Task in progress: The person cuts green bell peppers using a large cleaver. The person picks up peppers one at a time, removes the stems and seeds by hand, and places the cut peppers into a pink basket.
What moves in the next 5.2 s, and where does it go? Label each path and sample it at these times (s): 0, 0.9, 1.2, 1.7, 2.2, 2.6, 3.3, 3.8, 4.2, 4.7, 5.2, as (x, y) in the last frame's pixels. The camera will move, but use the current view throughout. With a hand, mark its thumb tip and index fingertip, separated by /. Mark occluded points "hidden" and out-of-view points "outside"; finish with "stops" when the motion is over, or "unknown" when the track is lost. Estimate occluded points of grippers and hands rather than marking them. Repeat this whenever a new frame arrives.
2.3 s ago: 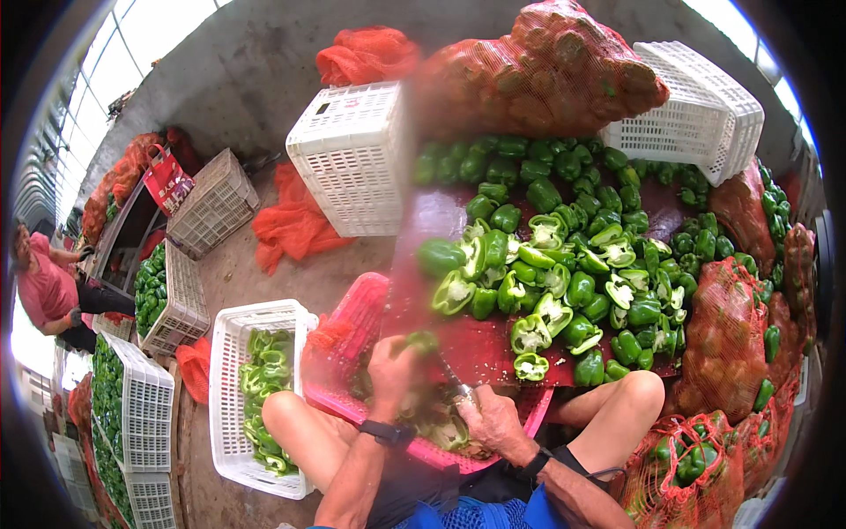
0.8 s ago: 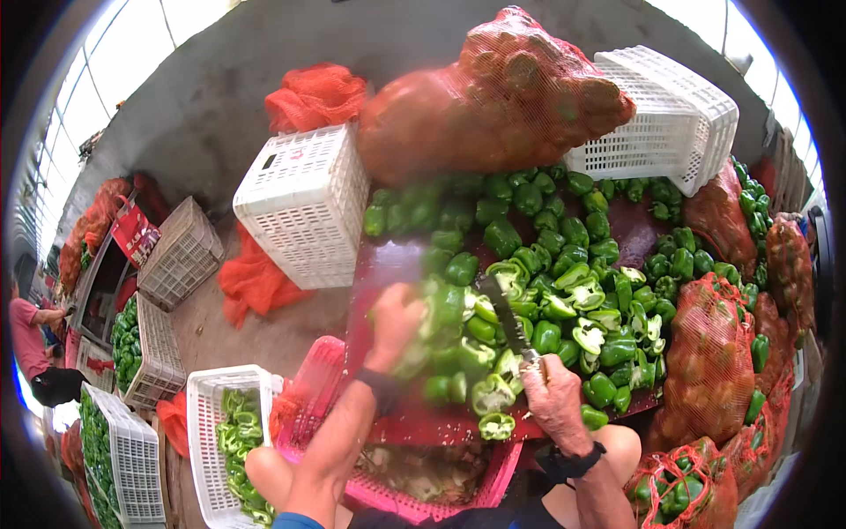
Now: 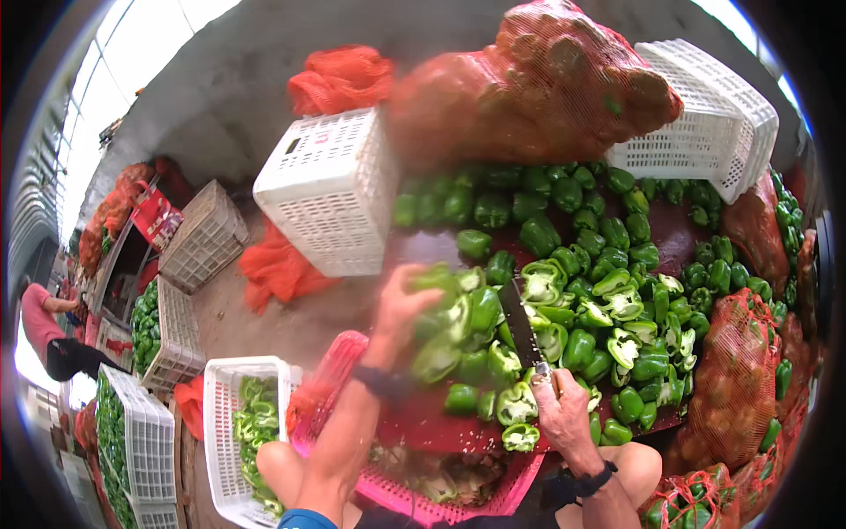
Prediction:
cleaver with wooden handle: (524, 333) (431, 435) (426, 435) (454, 427) (509, 360) (613, 286) (612, 294) (560, 299) (499, 343) (451, 424) (437, 429)
small green bell pepper: (434, 282) (395, 406) (403, 403) (408, 403) (460, 372) hidden hidden hidden hidden hidden hidden
large green bell pepper: (539, 235) (539, 235) (539, 235) (539, 235) (539, 235) (539, 235) (490, 280) (447, 317) (429, 393) (414, 398) (414, 396)
left hand: (440, 290)/(430, 268) (403, 406)/(391, 397) (401, 405)/(389, 396) (412, 399)/(397, 387) (462, 381)/(449, 365) (479, 292)/(475, 286) (532, 253)/(544, 229) (457, 321)/(429, 303) (431, 386)/(418, 386) (404, 389)/(398, 381) (402, 386)/(396, 385)
right hand: (538, 377)/(544, 384) (445, 459)/(462, 454) (426, 441)/(446, 437) (462, 439)/(480, 435) (515, 385)/(524, 386) (624, 330)/(610, 346) (627, 348)/(613, 355) (577, 359)/(578, 331) (523, 368)/(524, 377) (465, 453)/(476, 456) (439, 441)/(451, 441)

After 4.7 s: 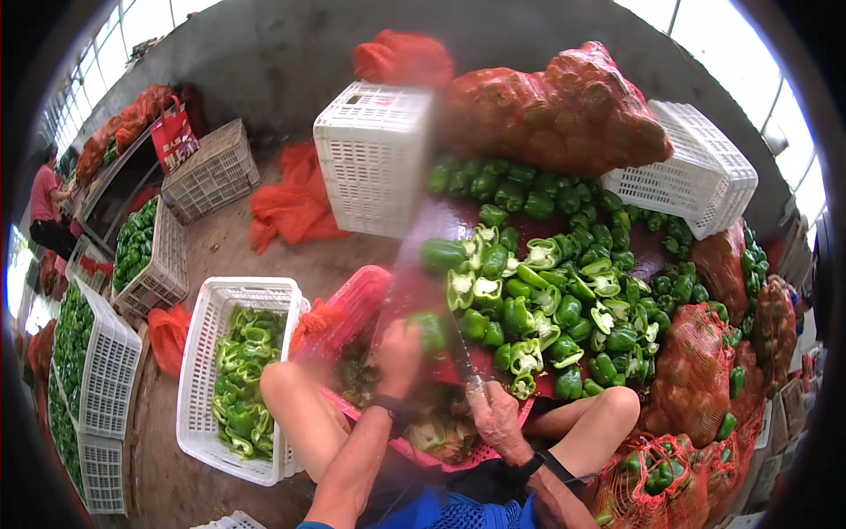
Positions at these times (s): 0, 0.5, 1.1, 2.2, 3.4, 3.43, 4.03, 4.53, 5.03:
cleaver with wooden handle: (463, 354) (444, 365) hidden (567, 279) (558, 291) stops
large green bell pepper: (427, 332) (426, 332) (424, 334) (436, 342) (437, 393) (440, 394) (442, 411) (429, 390) (441, 382)
left hand: (419, 323)/(410, 319) (415, 322)/(406, 324) (405, 320)/(398, 324) (429, 327)/(432, 316) (439, 381)/(445, 370) (440, 379)/(446, 369) (448, 390)/(453, 382) (422, 368)/(424, 362) (443, 375)/(444, 352)
right hand: (472, 385)/(478, 391) (442, 378)/(451, 382) (421, 362)/(436, 369) (561, 305)/(570, 308) (441, 411)/(443, 387) (442, 411)/(445, 388) (439, 418)/(440, 399) (422, 416)/(431, 414) (441, 404)/(438, 383)

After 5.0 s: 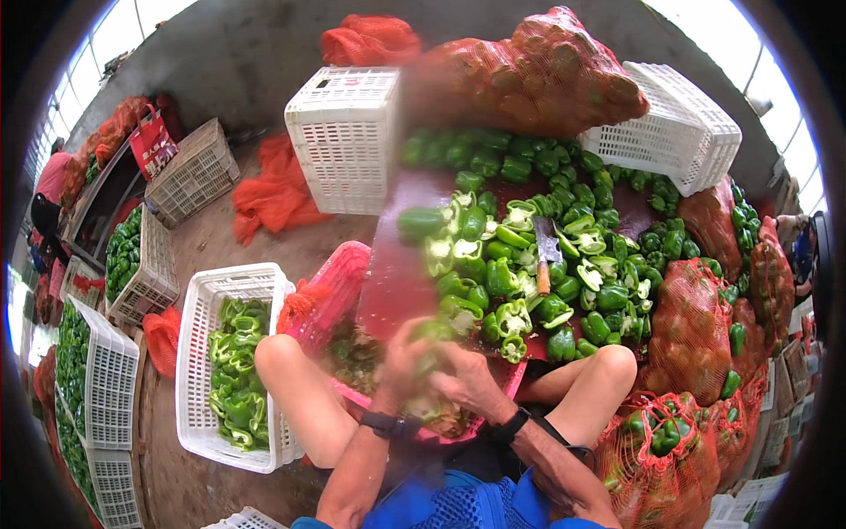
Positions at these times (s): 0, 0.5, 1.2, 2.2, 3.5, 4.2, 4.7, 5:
large green bell pepper: (430, 346) (431, 351) (428, 351) (391, 330) (205, 356) hidden hidden hidden
green bell pepper half: (460, 315) (460, 315) (460, 315) (460, 315) (454, 313) (401, 345) (416, 351) (423, 356)
left hand: (432, 341)/(432, 318) (439, 343)/(444, 325) (440, 343)/(442, 326) (388, 309)/(398, 292) (280, 324)/(271, 304) (383, 320)/(396, 308) (418, 340)/(426, 322) (421, 345)/(434, 329)
right hand: (432, 370)/(428, 349) (429, 376)/(421, 354) (424, 380)/(432, 371) (468, 330)/(468, 324) (473, 312)/(472, 303) (421, 345)/(423, 343) (425, 370)/(424, 357) (423, 379)/(421, 361)

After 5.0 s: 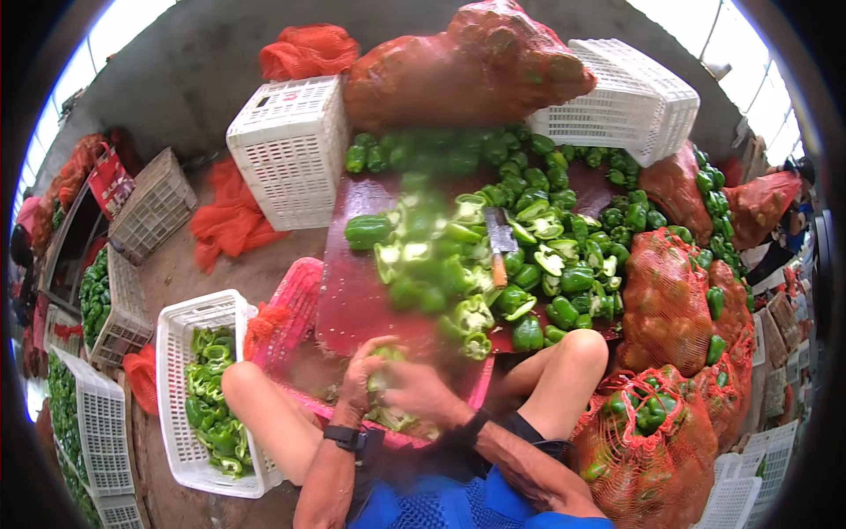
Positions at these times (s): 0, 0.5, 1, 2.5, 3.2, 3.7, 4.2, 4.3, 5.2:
green bell pepper half: hidden (450, 329) (450, 329) (448, 331) hidden hidden (362, 372) (378, 368) hidden
left hand: (379, 355)/(392, 337) (386, 362)/(395, 359) (371, 342)/(379, 339) (169, 323)/(146, 313) (430, 346)/(429, 324) (402, 346)/(412, 340) (353, 348)/(369, 340) (362, 347)/(378, 340) (404, 357)/(411, 340)
right hand: (386, 389)/(382, 371) (383, 392)/(373, 369) (375, 388)/(387, 382) (459, 343)/(475, 334) (428, 349)/(425, 340) (400, 368)/(396, 352) (385, 379)/(381, 365) (399, 380)/(395, 366) (413, 378)/(409, 369)

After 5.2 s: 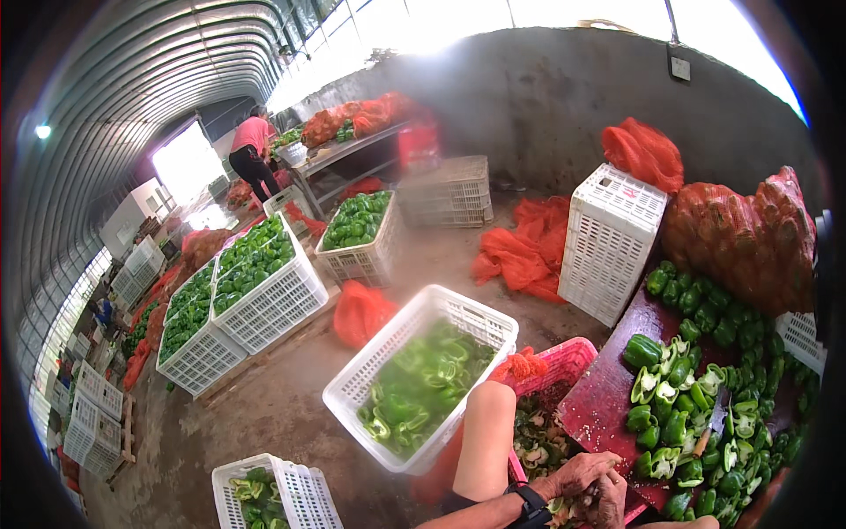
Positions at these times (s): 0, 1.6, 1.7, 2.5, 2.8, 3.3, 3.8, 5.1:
green bell pepper piece: (644, 466) (635, 457) (633, 456) (583, 480) (580, 485) (577, 491) (582, 485) (593, 476)
left hand: (606, 462)/(615, 454) (592, 458)/(595, 456) (593, 458)/(597, 455) (597, 454)/(601, 462) (600, 463)/(604, 467) (584, 482)/(594, 475) (592, 471)/(599, 468) (590, 465)/(593, 463)
right hand: (590, 482)/(592, 473) (625, 465)/(634, 463) (624, 465)/(632, 463) (591, 484)/(595, 469) (586, 485)/(592, 471) (580, 489)/(589, 479) (581, 489)/(589, 478) (594, 483)/(604, 480)

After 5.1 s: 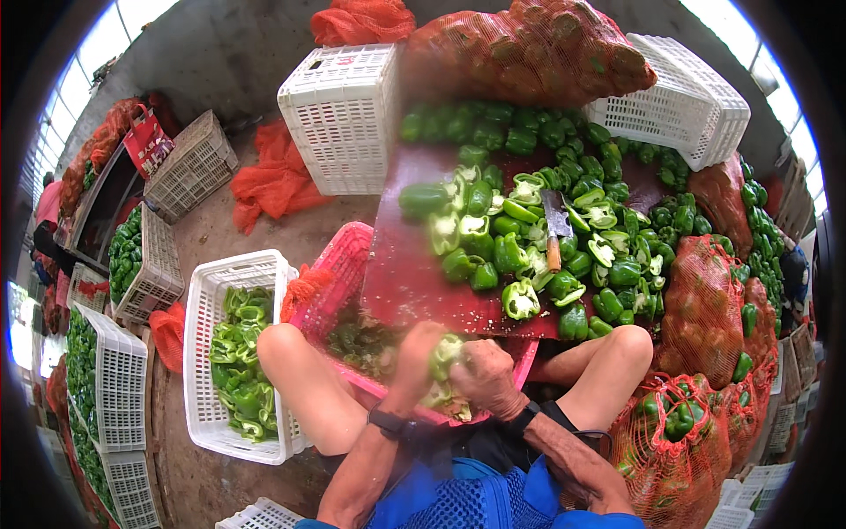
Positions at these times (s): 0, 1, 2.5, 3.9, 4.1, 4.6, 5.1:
green bell pepper piece: (447, 354) (446, 350) (206, 318) hidden hidden hidden hidden
green pepper half with white core: (520, 300) (520, 300) (520, 300) (463, 324) (460, 320) (458, 332) (436, 331)
left hand: (442, 340)/(445, 336) (436, 335)/(434, 327) (193, 323)/(187, 305) (466, 320)/(461, 319) (468, 319)/(461, 313) (455, 329)/(454, 317) (441, 323)/(434, 309)
right hand: (456, 359)/(464, 350) (498, 320)/(496, 322) (542, 301)/(549, 307) (451, 344)/(459, 334) (450, 339)/(465, 332) (449, 337)/(465, 333) (476, 329)/(471, 326)

